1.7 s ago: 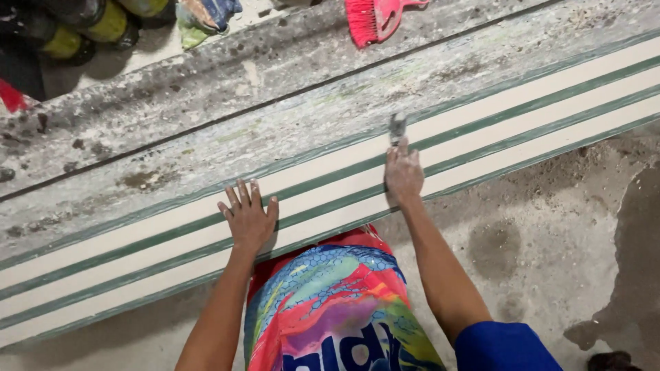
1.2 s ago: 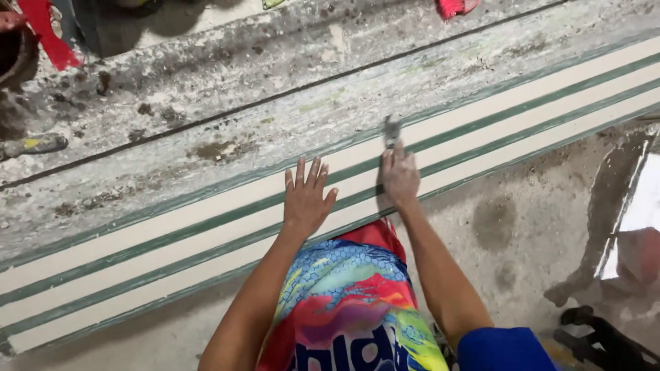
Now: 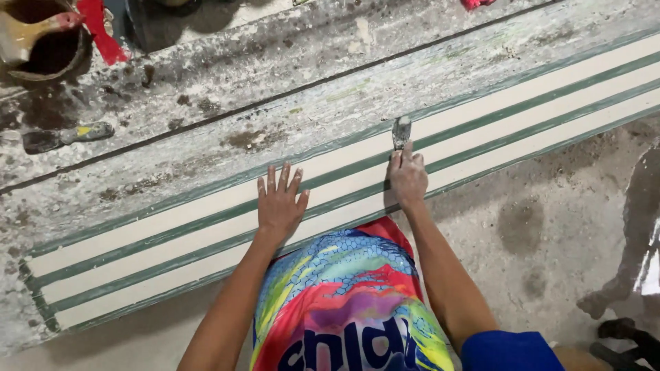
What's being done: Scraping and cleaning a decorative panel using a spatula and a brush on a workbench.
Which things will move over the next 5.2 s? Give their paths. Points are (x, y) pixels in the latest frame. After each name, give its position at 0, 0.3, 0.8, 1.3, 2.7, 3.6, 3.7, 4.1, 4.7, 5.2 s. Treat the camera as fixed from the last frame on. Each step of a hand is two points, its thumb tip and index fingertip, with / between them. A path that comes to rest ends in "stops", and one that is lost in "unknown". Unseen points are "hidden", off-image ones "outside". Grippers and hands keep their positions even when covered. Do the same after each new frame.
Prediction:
small putty knife with worn red wooden handle: (402, 143) (316, 174) (322, 171) (342, 160) (246, 205) (220, 207) (170, 229) (169, 229) (132, 240) (75, 256)
left hand: (307, 192)/(300, 170) (270, 194)/(256, 178) (242, 199)/(225, 184) (242, 200)/(224, 184) (175, 262)/(143, 258) (118, 254)/(101, 233) (117, 254)/(100, 232) (115, 256)/(100, 234) (36, 276)/(13, 264) (38, 275)/(24, 260)
right hand: (387, 156)/(395, 147) (316, 183)/(322, 163) (316, 186)/(324, 168) (330, 177)/(342, 161) (247, 213)/(252, 194) (212, 221)/(225, 204) (170, 242)/(178, 223) (162, 243)/(176, 223) (127, 258)/(138, 235) (73, 269)/(88, 244)

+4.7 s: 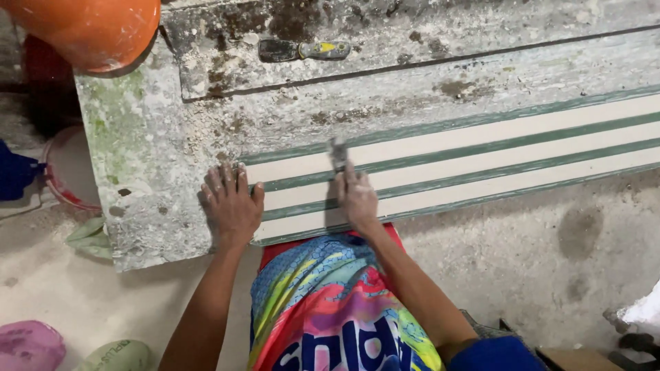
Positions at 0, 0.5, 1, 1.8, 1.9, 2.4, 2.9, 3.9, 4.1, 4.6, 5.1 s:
small putty knife with worn red wooden handle: (343, 165) (291, 169) (266, 178) (260, 177) (268, 168) (272, 160) (361, 164) (403, 162) (420, 121) (462, 116) (376, 114)
left hand: (260, 182)/(241, 166) (264, 181)/(251, 164) (232, 186)/(224, 181) (235, 194)/(236, 192) (236, 197)/(237, 195) (256, 200)/(246, 194) (295, 188)/(277, 166) (307, 196)/(279, 167) stops
right hand: (339, 180)/(347, 161) (290, 181)/(300, 161) (265, 189)/(275, 168) (256, 188)/(265, 168) (257, 184)/(264, 166) (266, 176)/(271, 165) (362, 170)/(356, 160) (401, 158)/(401, 156) (415, 133)/(416, 116) (461, 134)/(459, 127) (383, 126)/(381, 119)

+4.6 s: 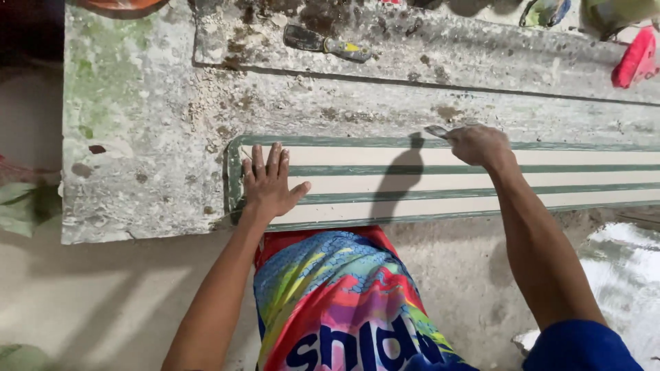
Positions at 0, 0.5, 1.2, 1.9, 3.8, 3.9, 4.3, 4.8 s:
small putty knife with worn red wooden handle: (454, 136) (380, 120) (418, 104) (490, 62) stops
pink plastic hand brush: (637, 58) (637, 58) (637, 58) (637, 58) (424, 188) (505, 179) (238, 203) (390, 147)
left hand: (309, 182)/(284, 151) (309, 182)/(284, 150) (287, 192)/(271, 168) (440, 183)/(416, 155) (238, 224)/(224, 214) (236, 219)/(231, 215) (210, 205)/(221, 207) (174, 175)/(165, 167)
right hand: (453, 151)/(450, 145) (388, 131)/(385, 125) (426, 115)/(426, 101) (549, 66)/(552, 56) (414, 208)/(422, 179) (470, 192)/(495, 186) (245, 240)/(240, 205) (372, 164)/(394, 153)

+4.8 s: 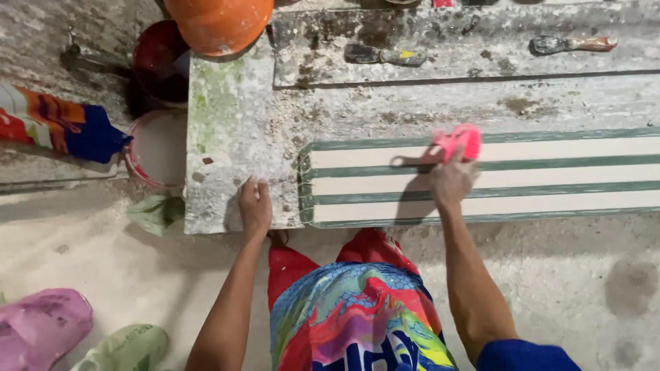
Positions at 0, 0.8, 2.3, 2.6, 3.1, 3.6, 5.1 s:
pink plastic hand brush: (459, 144) (304, 109) (226, 158) (275, 164) (237, 185) (193, 194) (279, 217)
left hand: (262, 180)/(255, 175) (246, 117)/(237, 98) (234, 189)/(210, 169) (235, 188)/(218, 170) (219, 199)/(213, 178) (186, 184)/(188, 169) (162, 245)/(160, 247)
right hand: (440, 163)/(464, 149) (303, 145)/(310, 116) (229, 186)/(228, 158) (271, 196)/(281, 168) (233, 217)/(245, 190) (227, 213)/(214, 195) (284, 225)/(287, 230)

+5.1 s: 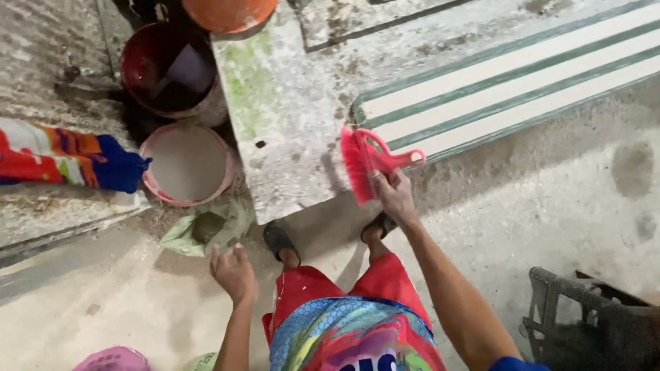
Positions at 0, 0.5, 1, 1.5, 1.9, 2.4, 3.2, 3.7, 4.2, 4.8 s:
pink plastic hand brush: (371, 163) (490, 107) outside outside outside outside outside outside outside outside
left hand: (237, 243)/(232, 248) (396, 140)/(382, 128) (438, 101)/(417, 89) (436, 90)/(408, 90) (539, 40)/(510, 41) (635, 15)/(615, 11) (644, 11)/outside (645, 6)/(626, 1) (643, 12)/(621, 8) outside
right hand: (373, 172)/(373, 179) (505, 118)/(503, 130) (650, 46)/(630, 69) outside outside/(579, 7) outside outside outside outside outside

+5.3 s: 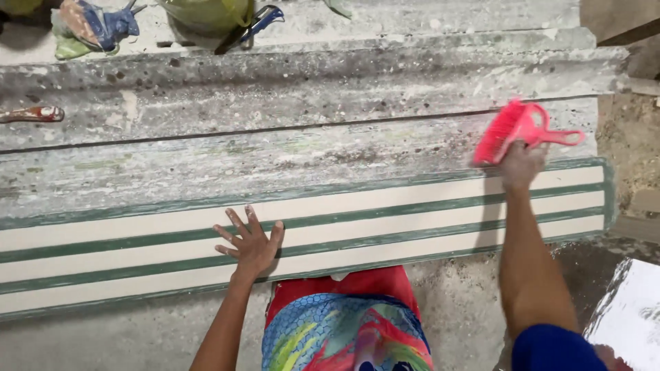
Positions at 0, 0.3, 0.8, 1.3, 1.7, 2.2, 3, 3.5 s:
pink plastic hand brush: (518, 131) (299, 155) (579, 123) (503, 140) (592, 118) (498, 153) (566, 156) (451, 183)
left hand: (281, 220)/(248, 209) (278, 213)/(246, 211) (393, 203)/(344, 198) (393, 208)/(342, 199) (397, 206)/(343, 199) (400, 206)/(345, 197) (398, 205)/(345, 197) (368, 203)/(331, 196)
right hand: (509, 137)/(527, 139) (314, 157)/(319, 164) (573, 131)/(588, 131) (515, 141)/(514, 143) (604, 124)/(620, 119) (515, 153)/(516, 143) (577, 161)/(578, 160) (479, 188)/(481, 187)

